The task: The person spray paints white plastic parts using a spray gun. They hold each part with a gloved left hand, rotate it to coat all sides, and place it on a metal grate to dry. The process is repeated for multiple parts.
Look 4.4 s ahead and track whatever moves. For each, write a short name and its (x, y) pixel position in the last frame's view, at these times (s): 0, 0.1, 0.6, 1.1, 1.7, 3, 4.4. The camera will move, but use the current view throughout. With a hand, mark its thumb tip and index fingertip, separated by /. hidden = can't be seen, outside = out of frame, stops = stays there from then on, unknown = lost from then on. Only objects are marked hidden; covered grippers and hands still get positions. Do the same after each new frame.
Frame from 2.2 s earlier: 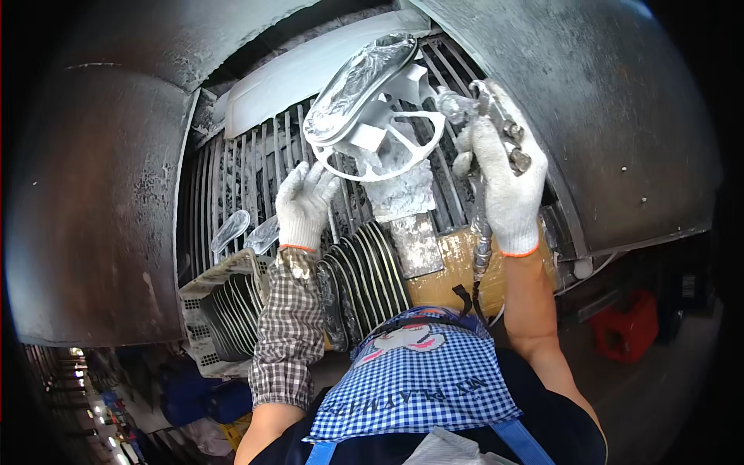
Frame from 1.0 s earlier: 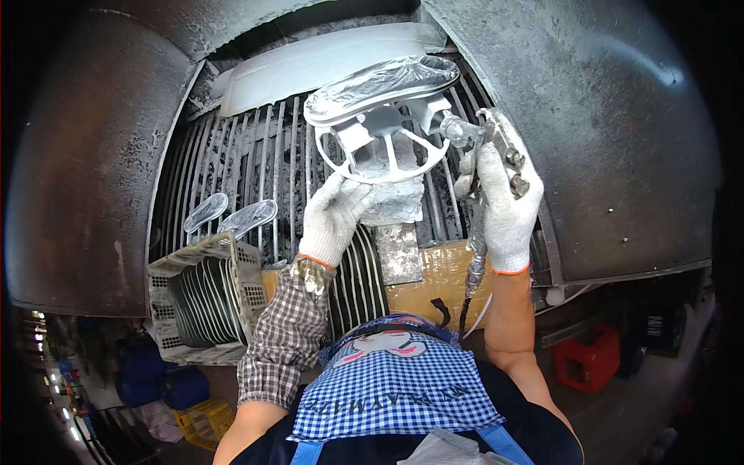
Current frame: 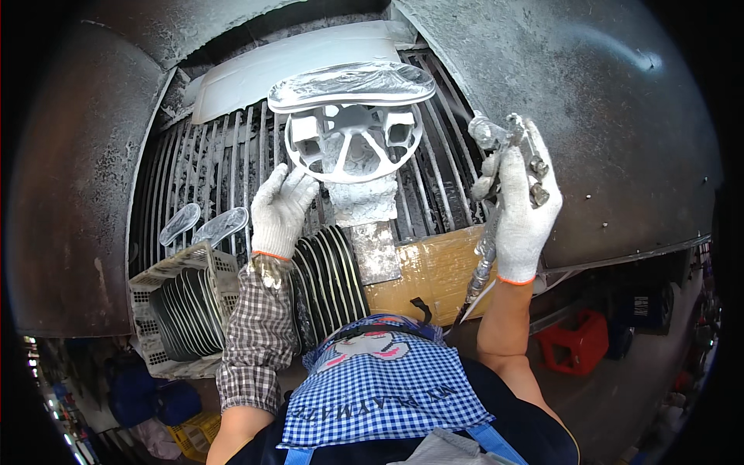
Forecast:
metal spray gun: (511, 148) (508, 155) (520, 168) (522, 169) (501, 183) (465, 137) (476, 206)
film-wrapped shoe sole: (351, 86) (353, 87) (349, 88) (346, 88) (347, 94) (332, 86) (343, 81)
left hand: (276, 175)/(288, 166) (275, 175)/(287, 165) (279, 175)/(286, 168) (317, 183)/(333, 170) (285, 178)/(298, 167) (312, 194)/(326, 181) (337, 89)/(342, 98)
right hand: (506, 153)/(513, 124) (504, 160)/(511, 127) (522, 173)/(526, 139) (528, 174)/(525, 139) (505, 191)/(503, 153) (464, 143)/(467, 112) (474, 214)/(478, 184)

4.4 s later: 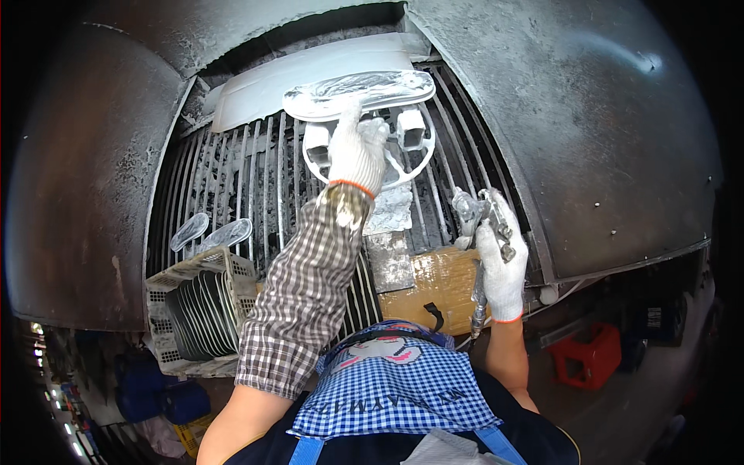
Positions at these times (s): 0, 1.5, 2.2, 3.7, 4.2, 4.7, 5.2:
metal spray gun: (486, 216) (482, 241) (477, 253) (412, 258) (435, 266) (452, 265) (450, 264)
film-wrapped shoe sole: (359, 94) (281, 199) (269, 207) stops
film-wrapped shoe sole: hidden hidden (303, 317) (401, 219) (400, 164) (337, 88) (350, 95)
left hand: (353, 103)/(358, 111) (269, 210)/(280, 210) (303, 293)/(300, 261) (353, 242)/(375, 222) (330, 171)/(325, 145) (270, 91)/(268, 77) (290, 91)/(291, 80)
right hand: (483, 224)/(488, 195) (478, 248)/(484, 224) (476, 257)/(480, 233) (404, 275)/(413, 225) (426, 282)/(432, 242) (443, 278)/(449, 247) (440, 278)/(447, 247)

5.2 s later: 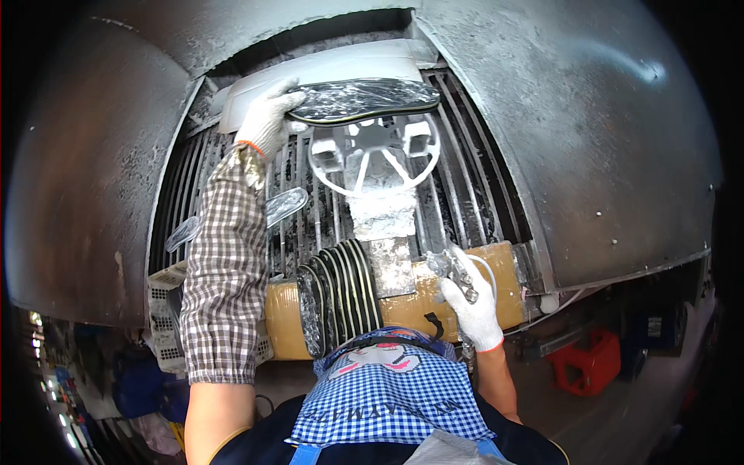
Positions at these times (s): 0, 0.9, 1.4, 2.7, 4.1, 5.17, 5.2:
metal spray gun: (453, 271) (472, 252) (388, 185) (465, 144) (492, 157) (513, 189) (509, 191)
left hand: (301, 94)/(302, 83) (332, 200)/(329, 188) (369, 199)/(380, 189) (387, 197)/(401, 188) (353, 203)/(370, 194) (332, 204)/(345, 190) (338, 206)/(351, 191)
right hand: (443, 285)/(451, 254) (465, 264)/(474, 234) (385, 212)/(391, 152) (461, 156)/(467, 122) (489, 169)/(499, 132) (513, 199)/(515, 165) (511, 201)/(513, 166)

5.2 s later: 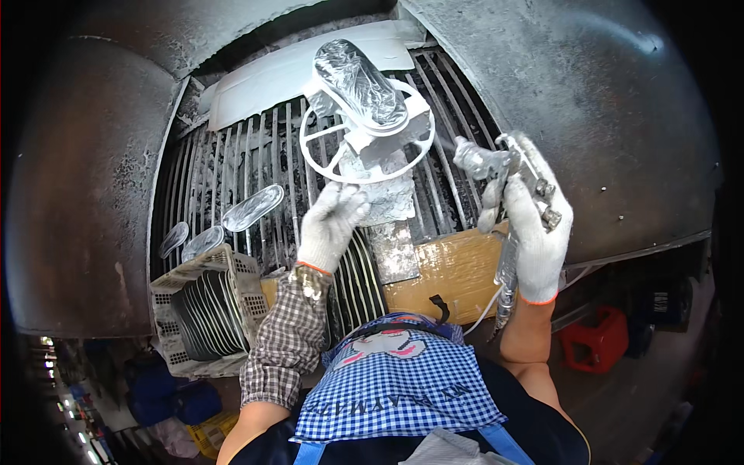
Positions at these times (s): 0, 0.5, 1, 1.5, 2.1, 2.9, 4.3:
metal spray gun: (508, 167) (483, 153) (450, 133) (447, 144) (473, 128) (474, 132) (520, 167)
left hand: (332, 195)/(344, 178) (327, 188)/(343, 170) (303, 184)/(318, 170) (295, 178)/(309, 168) (331, 190)/(347, 176) (336, 193)/(351, 179) (298, 182)/(309, 170)
right hand: (511, 178)/(510, 141) (488, 168)/(489, 131) (452, 151)/(453, 117) (448, 161)/(447, 122) (473, 136)/(478, 104) (468, 141)/(478, 109) (525, 185)/(522, 145)

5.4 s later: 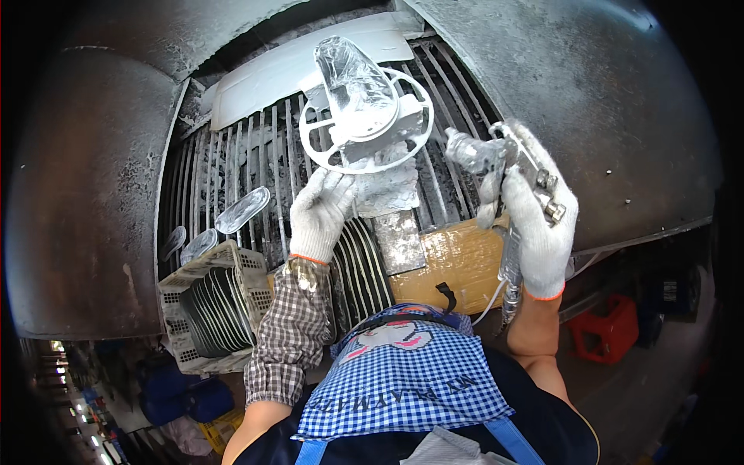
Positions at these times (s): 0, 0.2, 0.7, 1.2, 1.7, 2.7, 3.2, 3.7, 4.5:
metal spray gun: (502, 158) (493, 153) (451, 132) (458, 108) (500, 119) (500, 214) (492, 223) (484, 221) (478, 229)
film-wrapped shoe sole: (356, 88) (355, 91) (335, 87) (318, 82) (339, 77) (327, 82) (211, 133) (266, 224) (270, 216)
left hand: (315, 180)/(331, 164) (305, 177)/(317, 163) (320, 188)/(332, 178) (326, 184)/(345, 166) (298, 171)/(311, 161) (375, 85)/(363, 79) (253, 129)/(241, 114) (285, 220)/(284, 215) (312, 265)/(300, 234)
right hand: (507, 175)/(504, 130) (493, 175)/(492, 128) (454, 153)/(453, 113) (459, 116)/(460, 85) (492, 132)/(503, 95) (500, 222)/(504, 191) (490, 232)/(499, 198) (480, 231)/(484, 200) (475, 235)/(478, 209)

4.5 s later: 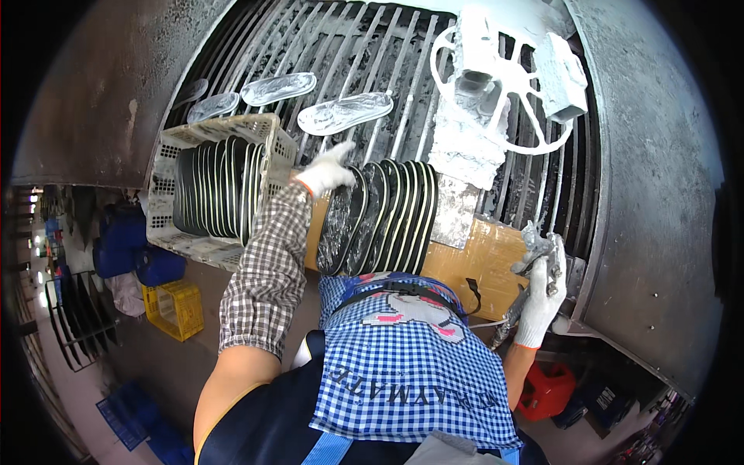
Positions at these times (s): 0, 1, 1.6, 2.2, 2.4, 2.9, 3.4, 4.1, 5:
metal spray gun: (543, 256) (559, 269) (560, 270) (558, 269) (559, 269) (551, 270) (574, 239) (587, 139) (609, 166)
film-wrapped shoe sole: (339, 223) (592, 85) (542, 40) (566, 55) (538, 43) (530, 39) (526, 42) (518, 38) (517, 38)
left hand: (350, 183)/(352, 144) (441, 9)/outside outside (549, 72)/(527, 30) (558, 82)/(540, 49) (509, 46)/(541, 41) (422, 82)/(406, 60) (472, 133)/(486, 122) (477, 137)/(488, 128)
right hand: (540, 260)/(551, 238) (555, 271)/(570, 255) (554, 273)/(570, 256) (551, 274)/(563, 256) (550, 274)/(565, 256) (545, 273)/(560, 255) (568, 252)/(580, 220) (583, 164)/(596, 117) (603, 181)/(619, 149)

